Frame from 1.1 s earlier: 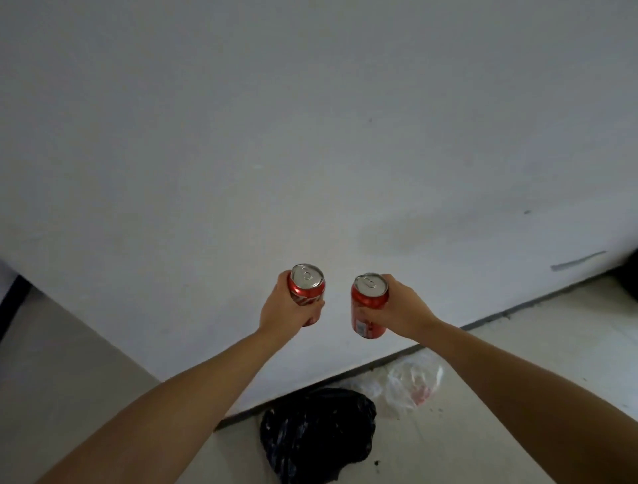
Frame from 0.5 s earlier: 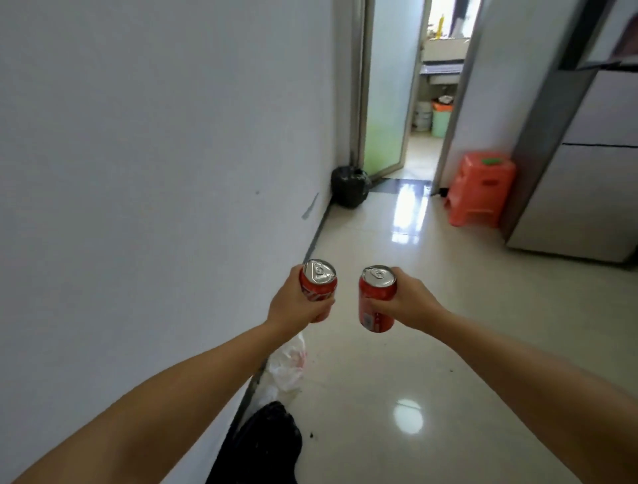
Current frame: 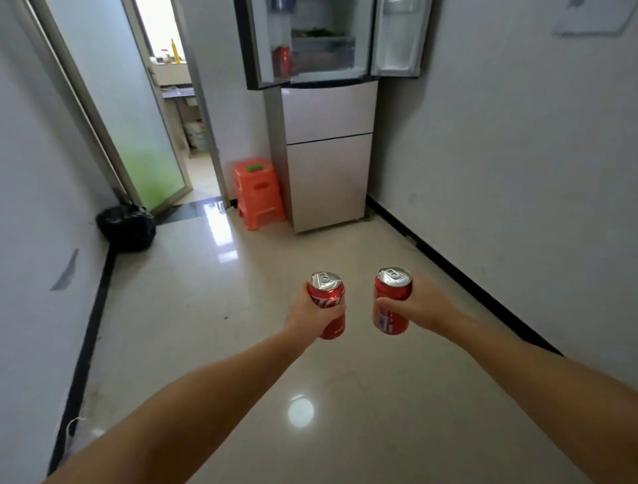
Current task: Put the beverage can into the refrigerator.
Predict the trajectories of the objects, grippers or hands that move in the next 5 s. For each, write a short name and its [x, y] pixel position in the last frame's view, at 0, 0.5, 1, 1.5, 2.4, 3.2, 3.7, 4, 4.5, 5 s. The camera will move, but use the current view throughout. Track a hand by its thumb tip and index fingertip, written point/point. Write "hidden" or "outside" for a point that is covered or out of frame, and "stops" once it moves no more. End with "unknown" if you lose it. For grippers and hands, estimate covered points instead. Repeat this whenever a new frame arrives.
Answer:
red cola can: [327, 304] [415, 234] [409, 155] [409, 116] [386, 16] outside stops
red cola can: [392, 300] [474, 234] [463, 155] [441, 115] [411, 16] outside stops
left hand: [346, 308]/[324, 287] [433, 236]/[409, 221] [421, 155]/[403, 146] [419, 116]/[404, 110] [392, 17]/[384, 5] outside outside [391, 0]/outside [350, 26]/[353, 28] [289, 15]/[287, 7]
right hand: [377, 302]/[386, 280] [465, 228]/[477, 215] [454, 149]/[466, 141] [435, 111]/[442, 103] [405, 14]/[413, 1] outside outside outside [366, 31]/[363, 27] [296, 48]/[292, 50]

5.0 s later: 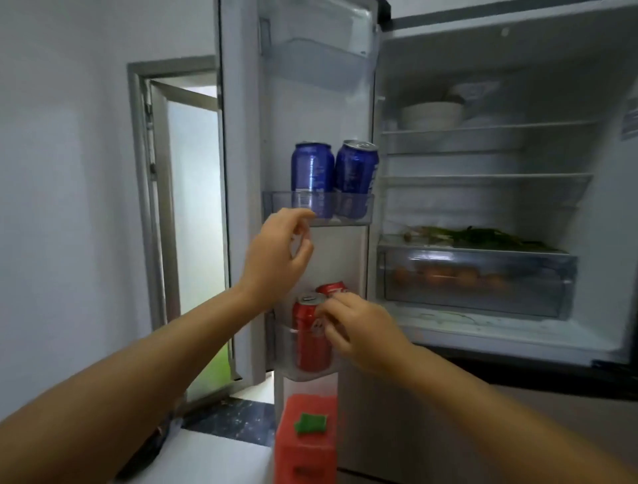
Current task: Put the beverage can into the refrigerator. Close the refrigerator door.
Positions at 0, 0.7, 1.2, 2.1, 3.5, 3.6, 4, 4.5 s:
refrigerator door with taped paper: [297, 190] [308, 208] [447, 203] [419, 196] [570, 178] stops
refrigerator door with paper and blue label: outside outside outside outside outside outside [632, 191] [611, 191]
left hand: [309, 235]/[313, 214] [326, 246]/[303, 193] [448, 253]/[460, 217] [498, 238]/[505, 205] outside outside [607, 280]/[619, 253] [506, 260]/[522, 235]
right hand: [324, 322]/[320, 316] [349, 351]/[346, 340] [465, 307]/[492, 260] [483, 294]/[487, 271] outside outside [573, 306]/[637, 258] [512, 285]/[520, 254]

